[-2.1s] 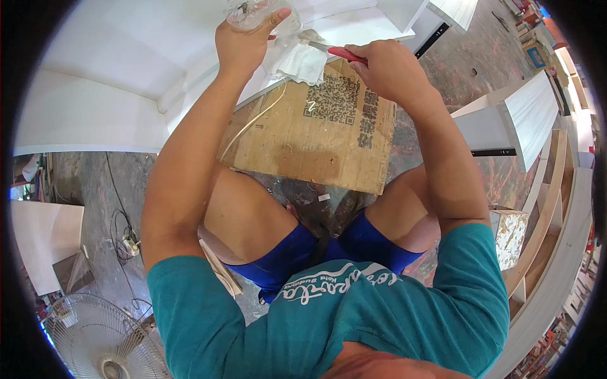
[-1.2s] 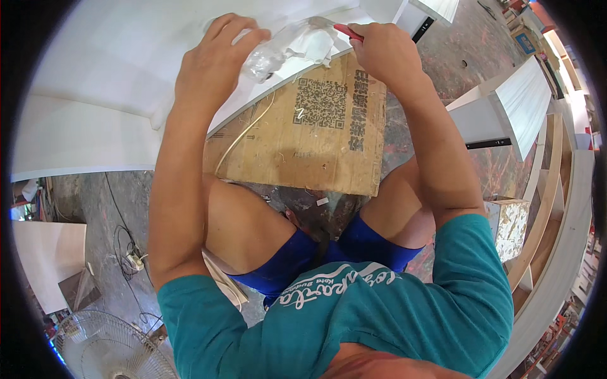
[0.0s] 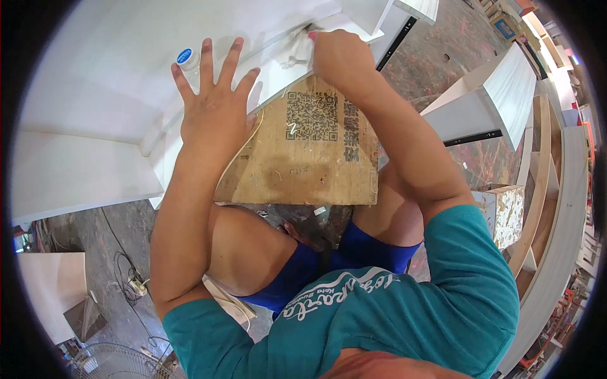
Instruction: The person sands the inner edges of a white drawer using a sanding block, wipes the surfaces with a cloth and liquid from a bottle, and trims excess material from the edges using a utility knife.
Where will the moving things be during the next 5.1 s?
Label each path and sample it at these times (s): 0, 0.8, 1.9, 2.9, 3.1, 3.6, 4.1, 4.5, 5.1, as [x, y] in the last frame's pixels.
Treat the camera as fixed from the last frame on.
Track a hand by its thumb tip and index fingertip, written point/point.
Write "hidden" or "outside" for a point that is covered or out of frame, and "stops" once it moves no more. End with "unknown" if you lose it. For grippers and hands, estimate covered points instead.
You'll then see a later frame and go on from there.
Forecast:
clear plastic bottle with blue-and-white cap: [201, 81] [201, 81] [201, 81] [201, 81] [201, 81] [201, 81] [201, 81] [201, 81] [144, 190]
red utility knife: [312, 36] [365, 7] [356, 16] [346, 38] [341, 35] [338, 28] [344, 24] [343, 24] [320, 30]
white cloth rag: [300, 49] [318, 40] [318, 40] [318, 40] [317, 40] [318, 32] [326, 27] [327, 25] [307, 32]
left hand: [244, 113]/[252, 70] [263, 116]/[270, 74] [265, 120]/[274, 79] unknown
right hand: [320, 42]/[330, 47] [364, 16]/[368, 31] [366, 18]/[373, 38] [356, 48]/[352, 38] [350, 47]/[352, 46] [343, 37]/[349, 40] [346, 40]/[350, 42] [344, 41]/[348, 39] [327, 50]/[328, 50]

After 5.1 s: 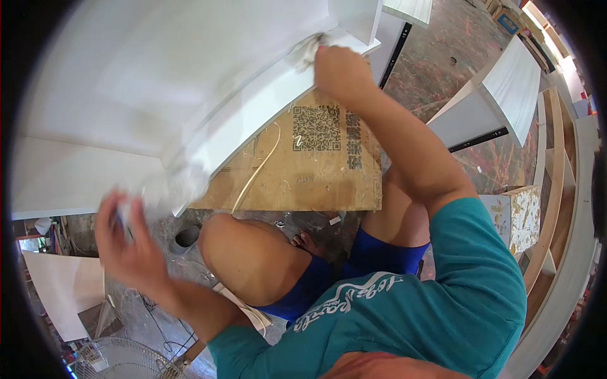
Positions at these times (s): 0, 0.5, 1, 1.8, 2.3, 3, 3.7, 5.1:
red utility knife: [320, 47] [319, 52] [314, 57] [324, 39] [313, 44] [309, 45] [304, 51] [324, 30]
white cloth rag: [306, 51] [306, 55] [302, 59] [310, 45] [304, 48] [302, 49] [292, 63] [313, 36]
large white drawer unit: [161, 97] [161, 97] [161, 97] [177, 116] [181, 126] [183, 131] [175, 138] [177, 135]
left hand: [133, 200]/[119, 191] [209, 267]/[201, 267] [213, 253]/[195, 253] [189, 237]/[159, 235] [213, 233]/[182, 226] [212, 235]/[193, 227] [212, 238]/[194, 230] [215, 237]/[197, 229]
right hand: [328, 65]/[330, 66] [320, 72]/[325, 71] [321, 74]/[322, 74] [330, 54]/[331, 53] [320, 62]/[319, 62] [316, 54]/[321, 59] [320, 56]/[321, 54] [328, 34]/[339, 34]

